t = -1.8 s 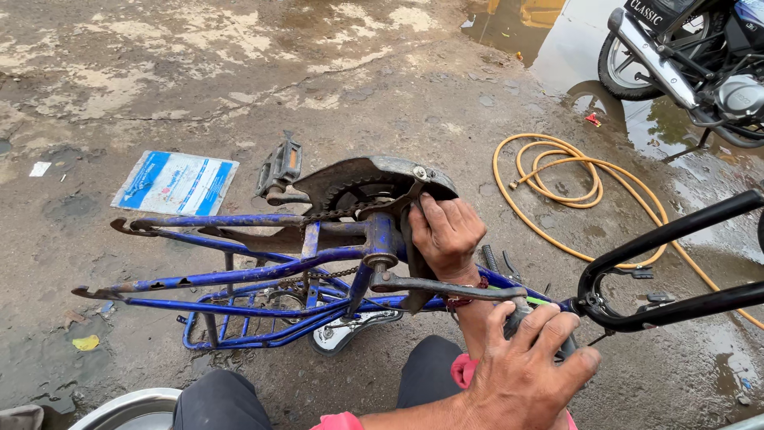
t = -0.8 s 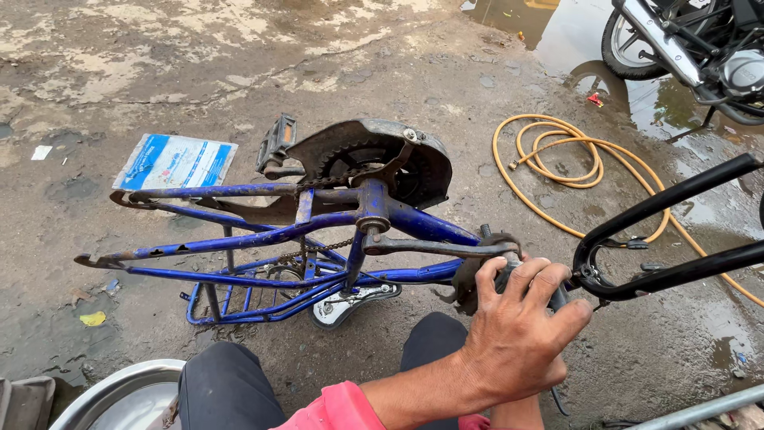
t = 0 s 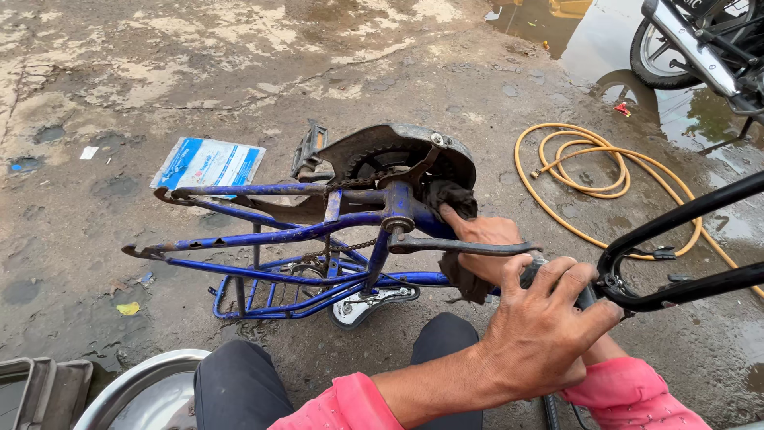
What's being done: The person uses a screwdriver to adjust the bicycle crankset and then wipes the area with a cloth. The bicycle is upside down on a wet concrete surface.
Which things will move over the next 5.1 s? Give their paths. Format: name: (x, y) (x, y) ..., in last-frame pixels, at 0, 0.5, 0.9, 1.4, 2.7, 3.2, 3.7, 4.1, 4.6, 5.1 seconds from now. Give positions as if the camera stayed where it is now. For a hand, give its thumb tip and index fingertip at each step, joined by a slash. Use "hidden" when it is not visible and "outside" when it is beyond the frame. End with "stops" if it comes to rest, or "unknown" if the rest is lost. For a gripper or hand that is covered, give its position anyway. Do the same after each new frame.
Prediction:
dark dirty cloth: (456, 227) (438, 183) (445, 198) (456, 199) (465, 217) (441, 205) (423, 196) (441, 201) (450, 215) (441, 177)
bicycle pedal and crank: (556, 284) (553, 286) (557, 284) (557, 281) (444, 248) (570, 280) (555, 269) (533, 261) (562, 273) (560, 259)
left hand: (578, 344)/(605, 319) (580, 336)/(599, 314) (583, 338)/(597, 322) (589, 331)/(609, 314) (456, 281)/(475, 200) (576, 320)/(617, 273) (573, 318)/(609, 282) (536, 304)/(576, 252) (584, 340)/(615, 301) (607, 309)/(610, 292)
right hand: (463, 238)/(446, 203) (450, 195)/(445, 187) (459, 224)/(455, 203) (449, 194)/(463, 184) (465, 197)/(472, 192) (444, 202)/(450, 193) (427, 188)/(431, 189) (442, 210)/(443, 207) (458, 199)/(464, 187) (424, 200)/(427, 179)

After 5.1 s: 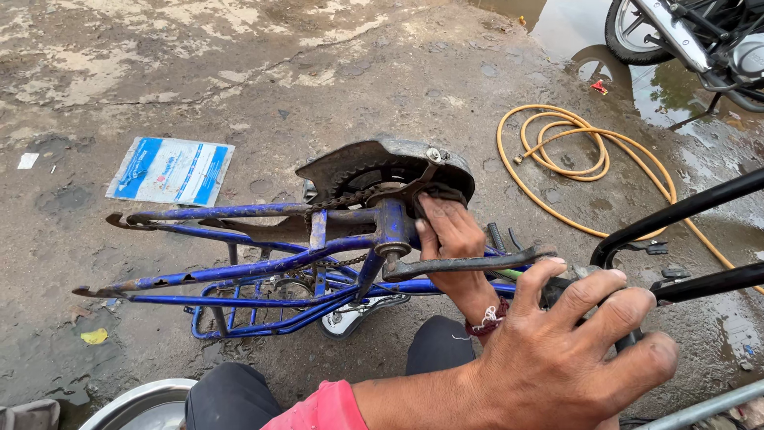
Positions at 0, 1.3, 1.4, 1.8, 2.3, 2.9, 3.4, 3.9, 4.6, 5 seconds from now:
dark dirty cloth: (439, 197) (453, 196) (437, 196) (449, 199) (437, 194) (482, 227) (436, 196) (452, 247) (439, 253) (423, 206)
bicycle pedal and crank: (587, 311) (474, 353) (478, 358) (486, 353) (483, 359) (462, 359) (466, 366) (269, 338) (250, 335) (237, 348)
left hand: (646, 375)/(650, 356) (479, 374)/(508, 331) (481, 371)/(515, 341) (480, 366)/(515, 339) (477, 363)/(519, 353) (454, 377)/(501, 336) (461, 394)/(508, 349) (310, 368)/(254, 333) (284, 360)/(239, 341) (271, 371)/(230, 346)
right hand: (422, 223)/(424, 200) (442, 222)/(451, 204) (420, 217)/(430, 207) (422, 226)/(429, 213) (415, 222)/(425, 224) (510, 231)/(515, 228) (411, 220)/(426, 198) (458, 242)/(465, 228) (447, 222)/(438, 209) (435, 218)/(423, 209)

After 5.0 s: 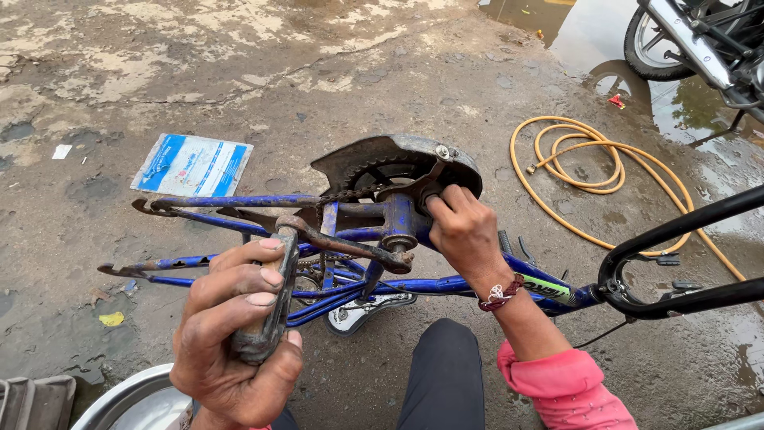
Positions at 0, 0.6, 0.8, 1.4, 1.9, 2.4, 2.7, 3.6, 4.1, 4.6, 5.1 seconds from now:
dark dirty cloth: (432, 197) (441, 199) (445, 231) (435, 198) (440, 227) (454, 234) (427, 216) (430, 222) (436, 219) (442, 226) (441, 248)
bicycle pedal and crank: (263, 301) (266, 295) (269, 300) (240, 308) (249, 326) (257, 319) (257, 325) (259, 325) (274, 335) (288, 333) (319, 345)
left hand: (291, 326)/(258, 295) (290, 323)/(269, 288) (288, 329)/(264, 297) (263, 323)/(214, 310) (264, 338)/(247, 323) (276, 331)/(257, 321) (276, 331)/(254, 324) (273, 334)/(255, 323) (284, 349)/(284, 335) (296, 350)/(301, 339) (328, 358)/(339, 352)
right hand: (444, 208)/(432, 199) (454, 207)/(444, 188) (446, 218)/(446, 207) (438, 208)/(428, 195) (459, 207)/(453, 193) (467, 218)/(469, 207) (440, 189)/(435, 178) (435, 200)/(434, 193) (446, 192)/(447, 185) (452, 209)/(455, 194) (455, 220)/(446, 211)

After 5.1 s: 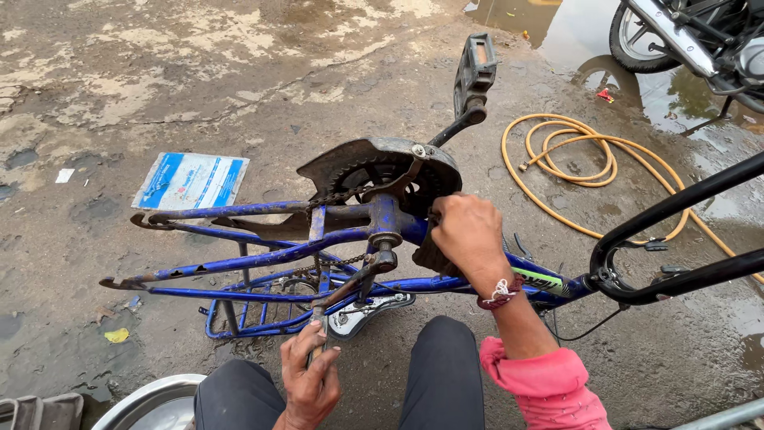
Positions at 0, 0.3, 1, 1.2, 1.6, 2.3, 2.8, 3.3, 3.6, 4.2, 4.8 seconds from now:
dark dirty cloth: (431, 245) (419, 206) (426, 236) (436, 248) (464, 248) (411, 214) (418, 230) (411, 231) (418, 236) (415, 219) (433, 241)
bicycle pedal and crank: (315, 344) (316, 338) (336, 349) (341, 351) (352, 350) (379, 344) (378, 343) (380, 352) (379, 351) (380, 344) (323, 348)
right hand: (443, 217)/(435, 208) (427, 188)/(421, 183) (422, 206)/(424, 199) (431, 219)/(434, 211) (475, 233)/(482, 219) (412, 185)/(414, 180) (423, 205)/(425, 198) (424, 210)/(417, 189) (432, 215)/(431, 201) (421, 207)/(417, 195) (444, 243)/(453, 233)

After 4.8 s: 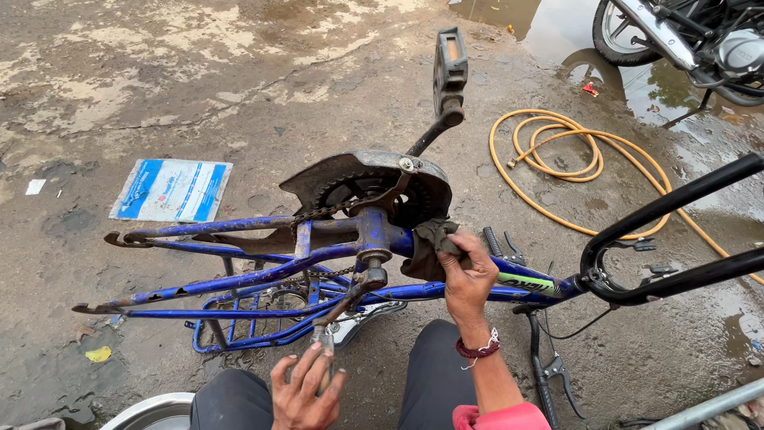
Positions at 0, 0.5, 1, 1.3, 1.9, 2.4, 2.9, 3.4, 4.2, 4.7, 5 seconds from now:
dark dirty cloth: (430, 247) (422, 231) (447, 225) (454, 229) (433, 215) (443, 218) (443, 211) (436, 233) (456, 208) (441, 215) (456, 210)
bicycle pedal and crank: (320, 361) (236, 351) (256, 346) (236, 351) (237, 348) (249, 352) (249, 349) (240, 352) (249, 343) (249, 349) (254, 343)
left hand: (332, 376)/(337, 371) (248, 361)/(234, 353) (265, 358)/(260, 344) (242, 361)/(227, 348) (248, 355)/(228, 351) (254, 358)/(241, 353) (255, 354)/(241, 349) (247, 358)/(233, 353) (257, 355)/(245, 350) stops
right hand: (441, 250)/(450, 238) (419, 213)/(429, 203) (460, 203)/(472, 202) (458, 220)/(470, 218) (430, 195)/(424, 186) (448, 201)/(449, 196) (452, 196)/(449, 192) (435, 228)/(444, 220) (465, 235)/(454, 216) (459, 239)/(431, 225) (463, 229)/(479, 233)

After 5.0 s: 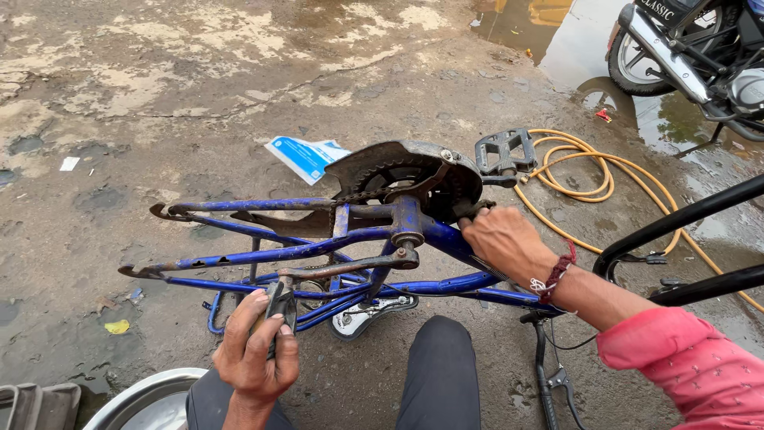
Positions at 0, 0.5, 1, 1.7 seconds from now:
dark dirty cloth: (470, 210) (488, 247) (352, 183) (327, 179)
left hand: (280, 325)/(277, 319) (282, 334)/(274, 323) (345, 209)/(332, 191) (318, 174)/(312, 161)
right hand: (476, 228)/(490, 233) (487, 263)/(508, 256) (465, 232)/(472, 218) (468, 223)/(466, 237)

